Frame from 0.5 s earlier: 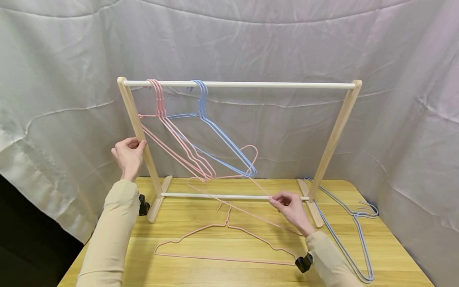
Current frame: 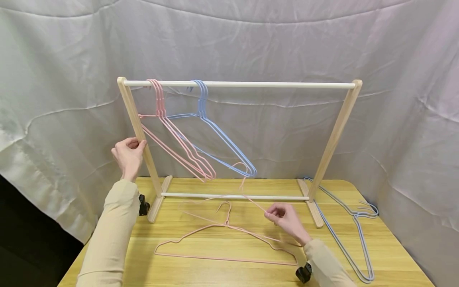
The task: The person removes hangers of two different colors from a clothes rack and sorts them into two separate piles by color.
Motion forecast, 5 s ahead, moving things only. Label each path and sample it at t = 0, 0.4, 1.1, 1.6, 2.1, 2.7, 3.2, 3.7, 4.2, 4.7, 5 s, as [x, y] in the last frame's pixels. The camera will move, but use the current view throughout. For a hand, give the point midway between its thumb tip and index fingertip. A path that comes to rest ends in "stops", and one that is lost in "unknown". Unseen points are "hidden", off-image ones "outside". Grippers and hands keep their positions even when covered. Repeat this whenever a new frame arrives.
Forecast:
pink wire hanger: [240, 209] [235, 219] [227, 236] [226, 238] [225, 241] stops
right hand: [267, 216] [263, 223] [257, 234] [255, 238] [254, 243] [253, 244] [254, 241] [261, 181] [240, 145] [235, 145] [235, 145]

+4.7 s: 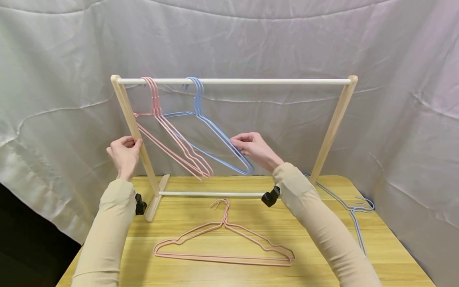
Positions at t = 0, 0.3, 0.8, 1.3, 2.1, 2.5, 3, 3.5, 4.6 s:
blue wire hanger: [203, 135] [204, 135] [205, 132] [211, 130] [222, 127] [229, 133] [238, 143] [253, 153] [302, 159]
right hand: [232, 143] [232, 143] [233, 140] [237, 140] [250, 142] [257, 149] [269, 160] [284, 172] [326, 187]

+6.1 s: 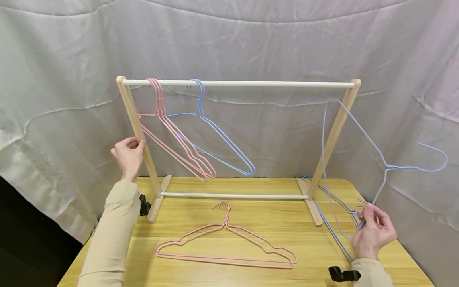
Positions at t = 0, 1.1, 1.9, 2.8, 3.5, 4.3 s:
blue wire hanger: [356, 167] [360, 192] [348, 211] [345, 220] stops
right hand: [370, 203] [377, 219] [366, 230] [361, 232] [272, 158] [230, 138]

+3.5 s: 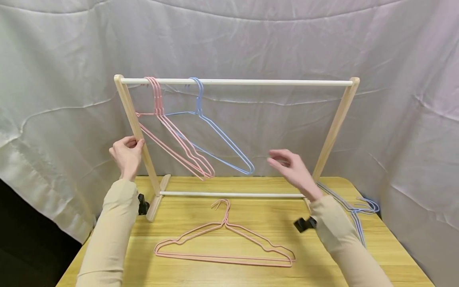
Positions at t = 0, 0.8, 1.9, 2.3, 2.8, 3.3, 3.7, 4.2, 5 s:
blue wire hanger: [203, 135] [206, 134] [227, 132] [229, 127] [231, 128] [243, 135] [255, 144] [280, 154] [315, 161]
right hand: [271, 157] [229, 137] [252, 140] [256, 137] [260, 139] [273, 149] [285, 160] [305, 174] [340, 189]

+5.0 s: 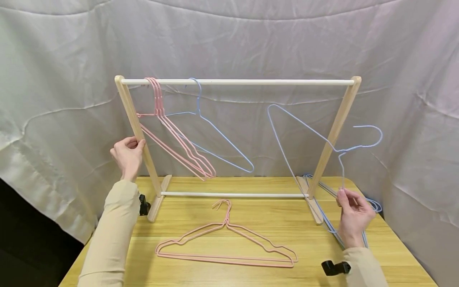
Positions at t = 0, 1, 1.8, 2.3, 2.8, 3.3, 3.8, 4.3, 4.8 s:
blue wire hanger: [316, 161] [363, 166] [366, 188] [353, 203] [347, 209] [346, 210] [345, 217] stops
right hand: [341, 189] [378, 200] [385, 213] [374, 221] [371, 224] [369, 226] [366, 229] [355, 202] [246, 154]

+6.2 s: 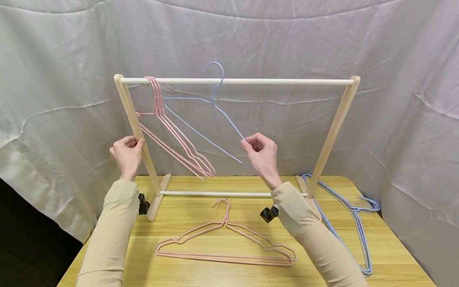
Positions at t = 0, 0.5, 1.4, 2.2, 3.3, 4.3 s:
blue wire hanger: [212, 123] [228, 134] [284, 154] [329, 157] [367, 164] [358, 193]
right hand: [244, 143] [262, 155] [314, 182] [356, 196] [379, 207] [375, 223]

